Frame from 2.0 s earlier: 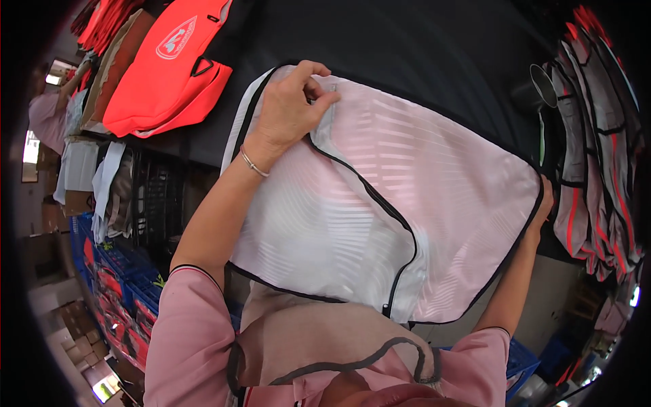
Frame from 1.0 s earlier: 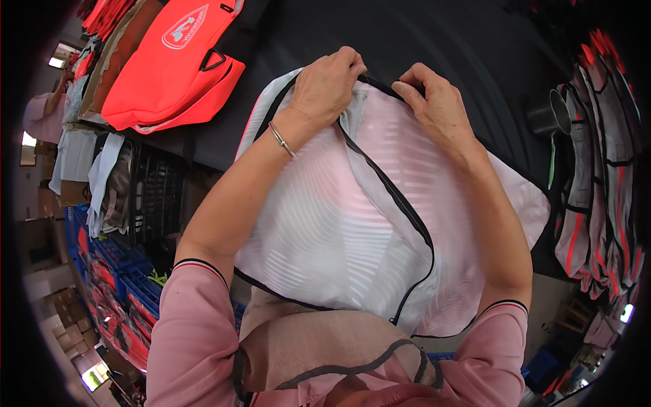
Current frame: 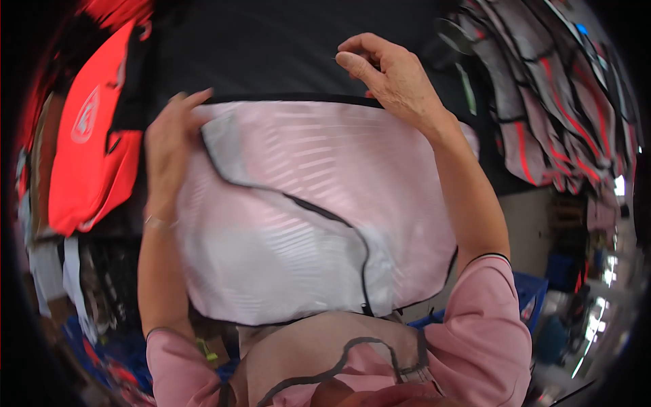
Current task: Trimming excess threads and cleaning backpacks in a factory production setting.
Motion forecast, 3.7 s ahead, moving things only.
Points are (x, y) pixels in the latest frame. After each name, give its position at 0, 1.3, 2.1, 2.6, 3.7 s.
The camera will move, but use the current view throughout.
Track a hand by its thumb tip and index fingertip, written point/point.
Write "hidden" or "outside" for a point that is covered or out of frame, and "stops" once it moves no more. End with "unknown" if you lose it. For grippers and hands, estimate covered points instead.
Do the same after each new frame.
inside-out red backpack with white lining: (315, 209) hidden (289, 124) (290, 109) (334, 162)
left hand: (179, 101)/(201, 113) (305, 292)/(295, 270) (319, 242)/(308, 196) (325, 217)/(311, 169) (455, 306)/(465, 292)

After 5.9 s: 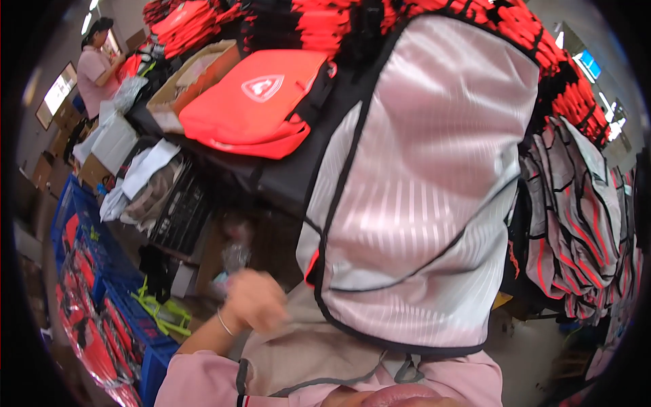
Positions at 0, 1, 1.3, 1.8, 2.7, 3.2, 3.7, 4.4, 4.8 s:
inside-out red backpack with white lining: (422, 188) (299, 281) (279, 268) (266, 254) (252, 278) (251, 271) stops
left hand: (277, 291)/(280, 293) (258, 333)/(262, 326) (314, 292)/(296, 265) (218, 218)/(215, 211) (193, 282)/(200, 268) (231, 391)/(229, 389) (220, 392)/(217, 389) (209, 394)/(208, 392) (203, 374)/(204, 372)
right hand: (328, 116)/(330, 104) (256, 244)/(257, 235) (257, 244)/(258, 235) (270, 284)/(269, 283) (269, 293)/(270, 294) (264, 291)/(262, 292) (265, 292)/(264, 292) (260, 291)/(259, 292) (260, 289)/(255, 283)

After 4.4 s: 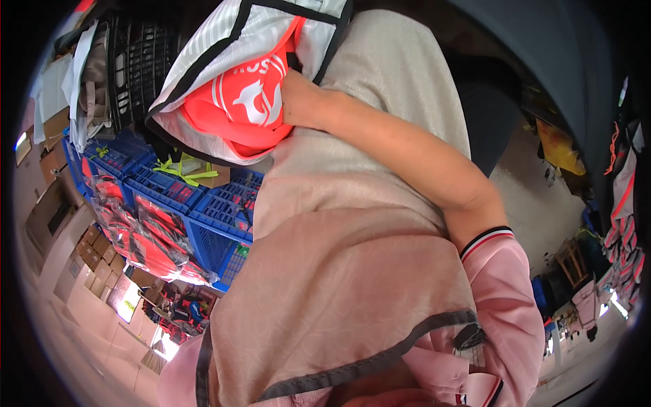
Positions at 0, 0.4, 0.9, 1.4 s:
inside-out red backpack with white lining: (247, 81) (244, 83) (272, 50) (244, 96)
left hand: (248, 247)/(247, 242) (227, 248)/(229, 242) (221, 90)/(163, 62) (194, 42)/(195, 54)
right hand: (264, 107)/(263, 108) (265, 104)/(257, 97) (264, 95)/(263, 87) (265, 124)/(253, 119)

